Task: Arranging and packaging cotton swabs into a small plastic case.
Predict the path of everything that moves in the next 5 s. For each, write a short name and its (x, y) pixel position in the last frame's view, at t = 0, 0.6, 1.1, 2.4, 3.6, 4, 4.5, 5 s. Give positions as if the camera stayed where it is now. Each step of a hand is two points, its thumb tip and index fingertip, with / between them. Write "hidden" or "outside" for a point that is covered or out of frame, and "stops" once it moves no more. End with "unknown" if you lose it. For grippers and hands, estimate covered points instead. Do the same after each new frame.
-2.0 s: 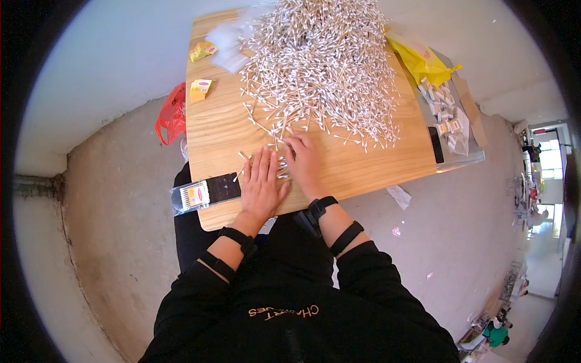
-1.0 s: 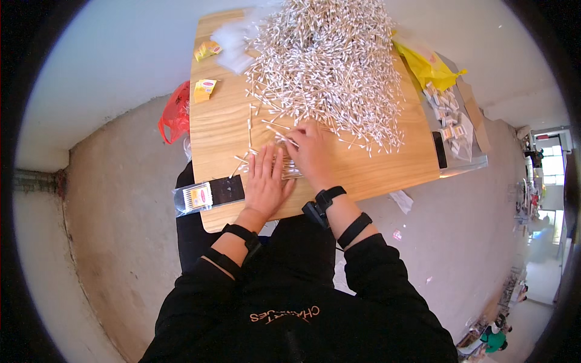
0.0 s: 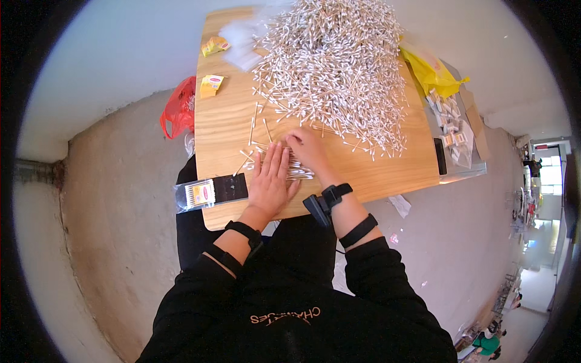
left hand: (298, 180)/(285, 148) (298, 182)/(286, 152) (298, 181)/(285, 149) (301, 186)/(291, 142) (294, 181)/(283, 140) (297, 197)/(283, 156) (272, 169)/(262, 136) (241, 146)/(241, 139)
right hand: (286, 141)/(284, 138) (278, 128)/(276, 126) (291, 144)/(290, 138) (316, 145)/(312, 141) (307, 156)/(311, 144) (299, 159)/(299, 148) (293, 160)/(295, 153) (292, 159)/(295, 155)

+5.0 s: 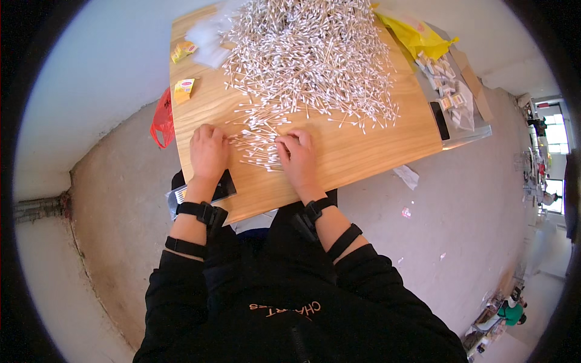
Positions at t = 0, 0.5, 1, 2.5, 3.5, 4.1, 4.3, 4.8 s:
small bunch of cotton swabs: (260, 148) (266, 148) (273, 159) (268, 159) (265, 149) (266, 146) (267, 151) (264, 152)
left hand: (226, 141)/(224, 135) (257, 138)/(255, 128) (285, 179)/(283, 145) (300, 183)/(271, 140) (290, 170)/(267, 125) (286, 165)/(262, 123) (273, 193)/(242, 153) (287, 186)/(267, 144)
right hand: (279, 146)/(280, 141) (282, 143)/(282, 139) (291, 139)/(292, 128) (280, 137)/(280, 133) (297, 136)/(296, 129) (308, 135)/(301, 129) (309, 135)/(302, 129) (297, 137)/(295, 126)

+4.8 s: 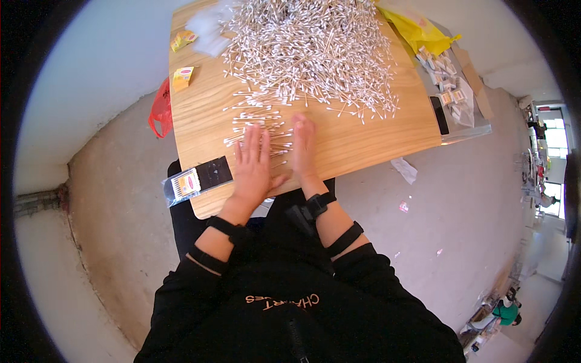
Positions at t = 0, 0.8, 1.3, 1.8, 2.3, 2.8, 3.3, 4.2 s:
small bunch of cotton swabs: (261, 140) (258, 140) (257, 145) (256, 149) (262, 154) (265, 150) stops
left hand: (285, 174)/(265, 132) (243, 147)/(238, 146) (258, 168)/(256, 152) (251, 172)/(248, 153) (277, 181)/(265, 147) (289, 185)/(271, 142) (288, 178)/(263, 137) (284, 169)/(252, 132)
right hand: (296, 125)/(293, 115) (274, 159)/(274, 152) (281, 154)/(281, 144) (272, 161)/(270, 148) (279, 161)/(281, 153) (296, 127)/(296, 118) (295, 126)/(287, 115) (290, 117)/(277, 114)

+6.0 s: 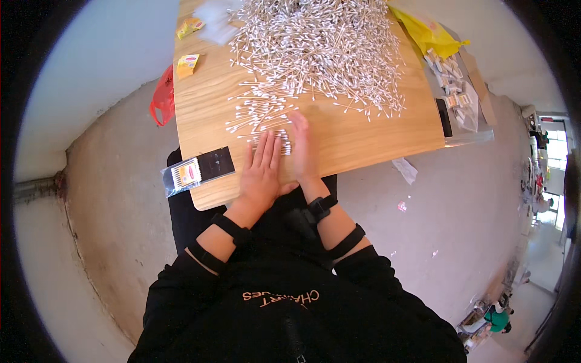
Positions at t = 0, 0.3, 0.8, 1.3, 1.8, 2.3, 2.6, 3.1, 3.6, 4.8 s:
left hand: (294, 184)/(276, 138) (288, 173)/(263, 124) (290, 177)/(270, 126) (290, 174)/(270, 126) (290, 173)/(273, 126) (292, 175)/(278, 121) (287, 176)/(271, 123) (277, 172)/(250, 121) (275, 173)/(237, 127) (280, 169)/(249, 118)
right hand: (304, 125)/(295, 112) (301, 123)/(292, 112) (297, 122)/(296, 111) (300, 121)/(300, 117) (297, 118)/(297, 114) (299, 113)/(295, 107) (295, 116)/(288, 107) (296, 117)/(289, 106) (293, 120)/(290, 108) (299, 114)/(290, 104)

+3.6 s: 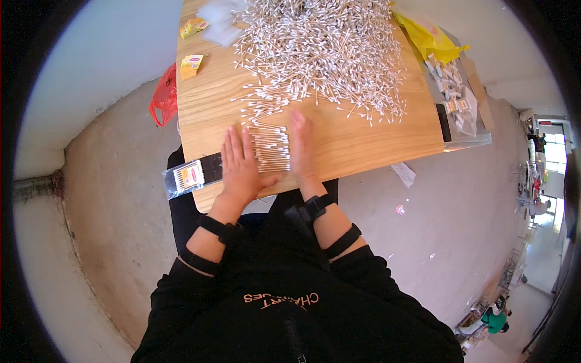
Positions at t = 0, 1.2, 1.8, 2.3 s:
left hand: (277, 176)/(240, 129) (282, 172)/(252, 121) (274, 167)/(258, 110) (276, 157)/(253, 108)
right hand: (297, 124)/(293, 111) (303, 118)/(294, 108) (279, 118)/(280, 113) (286, 101)/(289, 97)

